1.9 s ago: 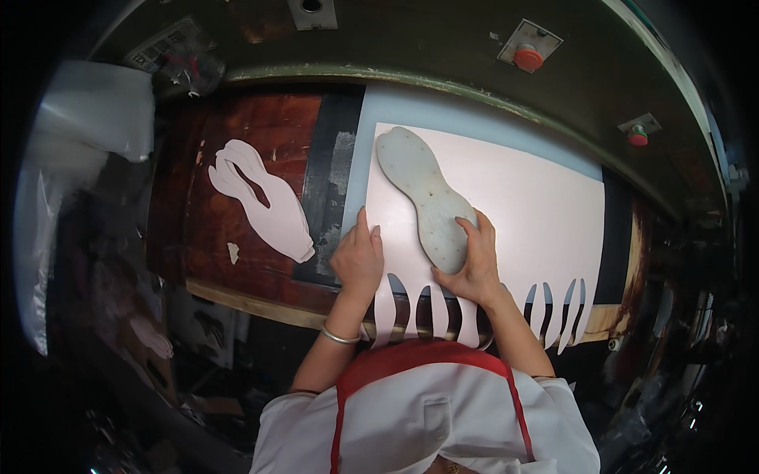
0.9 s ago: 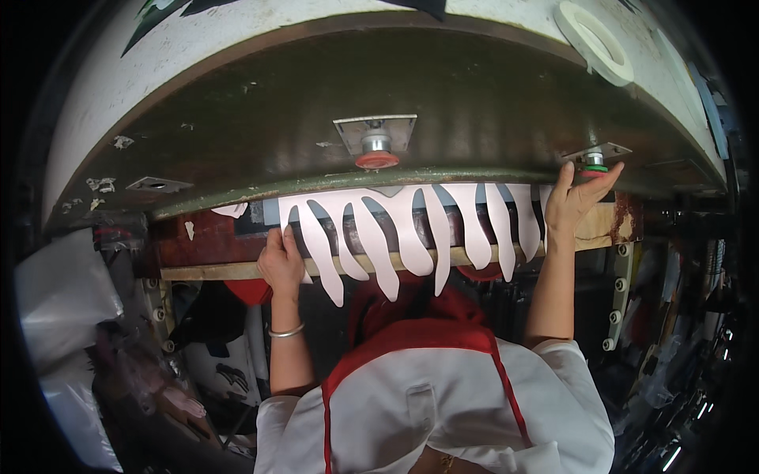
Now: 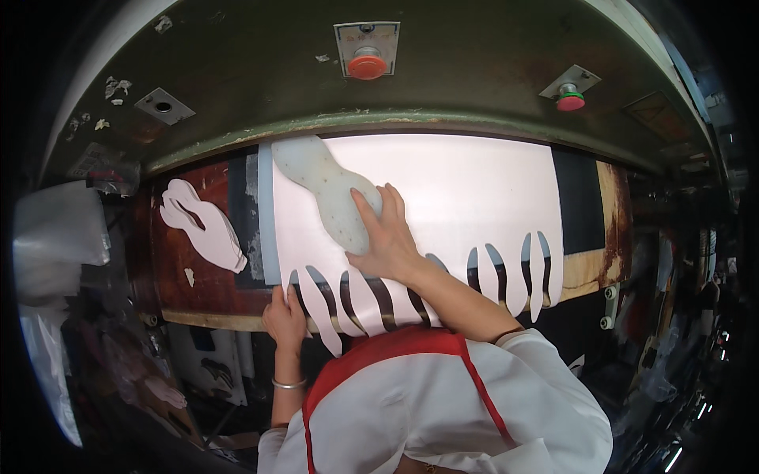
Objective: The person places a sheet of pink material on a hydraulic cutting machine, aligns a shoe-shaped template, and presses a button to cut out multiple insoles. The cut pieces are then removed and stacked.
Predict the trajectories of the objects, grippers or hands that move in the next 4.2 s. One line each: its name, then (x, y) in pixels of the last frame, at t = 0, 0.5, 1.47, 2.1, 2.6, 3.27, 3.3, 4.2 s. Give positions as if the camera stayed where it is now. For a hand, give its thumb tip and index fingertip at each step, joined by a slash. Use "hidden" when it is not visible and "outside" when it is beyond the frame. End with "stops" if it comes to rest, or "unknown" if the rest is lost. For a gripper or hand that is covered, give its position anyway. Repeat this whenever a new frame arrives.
shoe-shaped cutting template: (331, 190) (412, 217) (437, 136) (437, 136) (438, 180) (494, 179) (494, 175) (471, 131)
sliding wooden press table: (213, 294) (223, 316) (208, 224) (213, 259) (217, 275) (215, 277) (215, 274) (195, 183)
left hand: (291, 290)/(288, 295) (304, 318)/(302, 327) (266, 200)/(270, 209) (270, 253)/(276, 263) (287, 282)/(289, 289) (285, 279)/(288, 287) (285, 277)/(287, 285) (244, 185)/(252, 193)
right hand: (353, 258)/(356, 198) (443, 279)/(463, 221) (560, 158)/(590, 157) (472, 189)/(506, 149) (463, 258)/(491, 207) (551, 237)/(571, 212) (561, 231)/(574, 207) (544, 148)/(555, 157)

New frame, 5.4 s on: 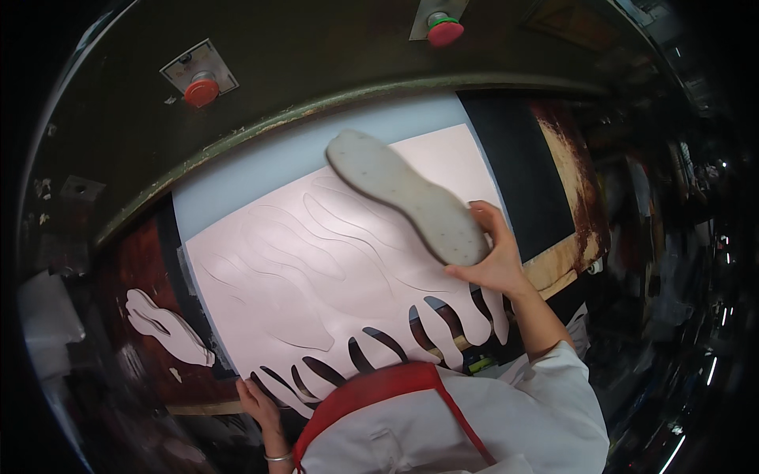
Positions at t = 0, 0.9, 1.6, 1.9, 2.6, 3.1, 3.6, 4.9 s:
shoe-shaped cutting template: (409, 196) (446, 182) (474, 191) (474, 191) (474, 191) (424, 184) (542, 225) (460, 277)
sliding wooden press table: (196, 382) (186, 370) (175, 354) (175, 351) (213, 396) (195, 320) (201, 340) (165, 384)
left hand: (240, 375)/(249, 374) (240, 363)/(243, 358) (226, 340)/(227, 339) (220, 336)/(220, 327) (226, 347)/(236, 345) (229, 313)/(234, 312) (245, 333)/(248, 333) (135, 436)/(122, 421)
right hand: (448, 264)/(468, 203) (489, 236)/(534, 200) (528, 208)/(578, 182) (457, 222)/(587, 208) (524, 243)/(521, 239) (433, 245)/(464, 207) (523, 267)/(550, 258) (437, 308)/(451, 298)

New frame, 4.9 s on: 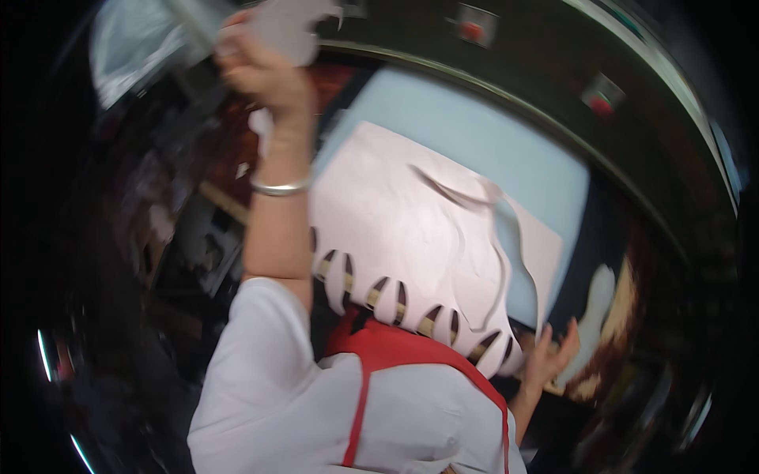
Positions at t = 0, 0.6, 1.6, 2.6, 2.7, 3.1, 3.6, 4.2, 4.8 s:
pink sheet with cut-outs: (427, 243) (427, 243) (427, 243) (395, 261) (406, 263) (404, 265) (419, 255) (386, 261) (401, 269)
bunch of pink cut pieces: (285, 26) hidden hidden (348, 106) (423, 168) (411, 241) (429, 234) (323, 62) (360, 221)
left hand: (247, 43)/(260, 31) (503, 266)/(503, 261) (305, 111)/(316, 109) (319, 107)/(330, 98) (419, 200)/(419, 195) (402, 246)/(408, 245) (401, 291)/(416, 279) (283, 22)/(283, 17) (359, 280)/(374, 271)
right hand: (551, 330)/(574, 320) (485, 276)/(485, 264) (395, 179)/(401, 157) (435, 292)/(445, 295) (437, 289)/(448, 296) (419, 288)/(446, 255) (428, 281)/(447, 248) (437, 295)/(458, 272) (391, 285)/(395, 305)

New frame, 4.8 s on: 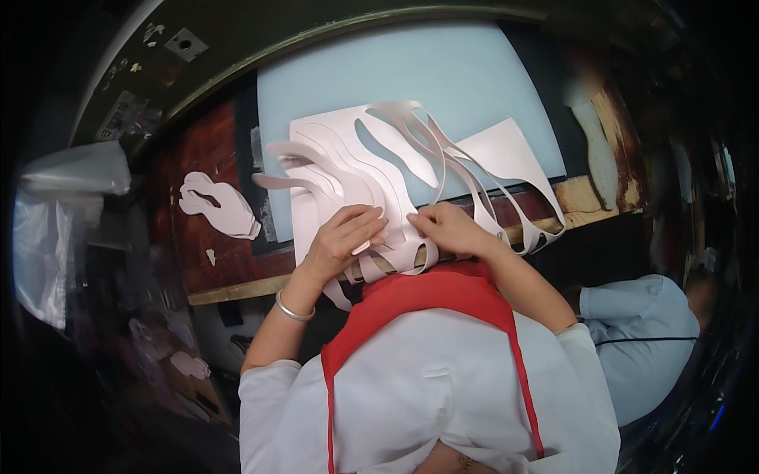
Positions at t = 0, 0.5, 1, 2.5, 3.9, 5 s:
pink sheet with cut-outs: (409, 196) (405, 181) (387, 192) (382, 185) (505, 289) outside
bunch of pink cut pieces: (338, 190) (335, 184) (62, 153) (139, 190) hidden hidden
left hand: (380, 239)/(385, 222) (388, 223)/(372, 200) unknown
right hand: (410, 221)/(427, 235) (404, 203)/(407, 219) (397, 220)/(399, 217) (395, 106)/(394, 86) (507, 364)/(500, 360) outside

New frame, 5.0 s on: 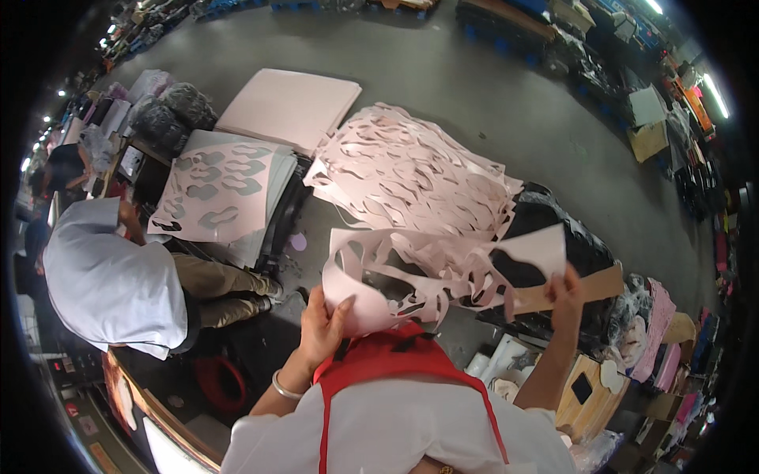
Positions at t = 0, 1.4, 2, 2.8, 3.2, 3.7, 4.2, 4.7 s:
pink sheet with cut-outs: (439, 273) (374, 151) (361, 140) stops
uncut pink sheet: (288, 109) (288, 109) (310, 126) (292, 113) (264, 79) (231, 82) (232, 83) (227, 261)
left hand: (348, 301)/(334, 283) (307, 187)/(306, 190) (318, 169)/(319, 172) (305, 149)/(312, 153) (271, 99)/(280, 107) (237, 113)/(233, 123) (215, 97)/(217, 85) (248, 365)/(231, 339)
right hand: (555, 272)/(552, 259) (402, 233)/(416, 231) (378, 276)/(403, 273) (368, 282)/(392, 283) (364, 177)/(374, 184) (368, 95)/(366, 99) (378, 117)/(378, 113) (245, 255)/(223, 264)

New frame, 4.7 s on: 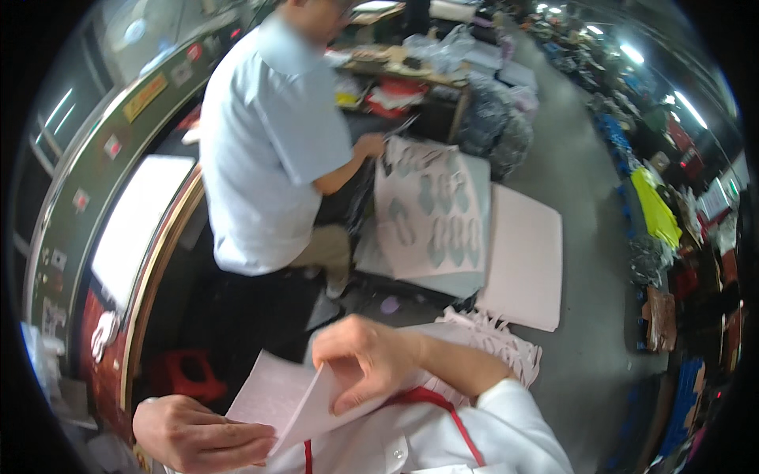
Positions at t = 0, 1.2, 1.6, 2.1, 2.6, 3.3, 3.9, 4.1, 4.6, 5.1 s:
shoe-shaped cutting template: hidden (192, 134) (192, 134) (192, 134) (192, 134) (192, 134) (192, 134) (192, 134) (207, 129) (204, 135)
uncut pink sheet: (326, 397) (78, 307) (142, 222) (151, 245) (105, 260) (162, 248) (139, 222) (136, 218) (149, 201) (139, 214)
right hand: (336, 407)/(328, 369) (147, 265)/(147, 267) (212, 179)/(214, 178) (196, 160)/(199, 156) unknown

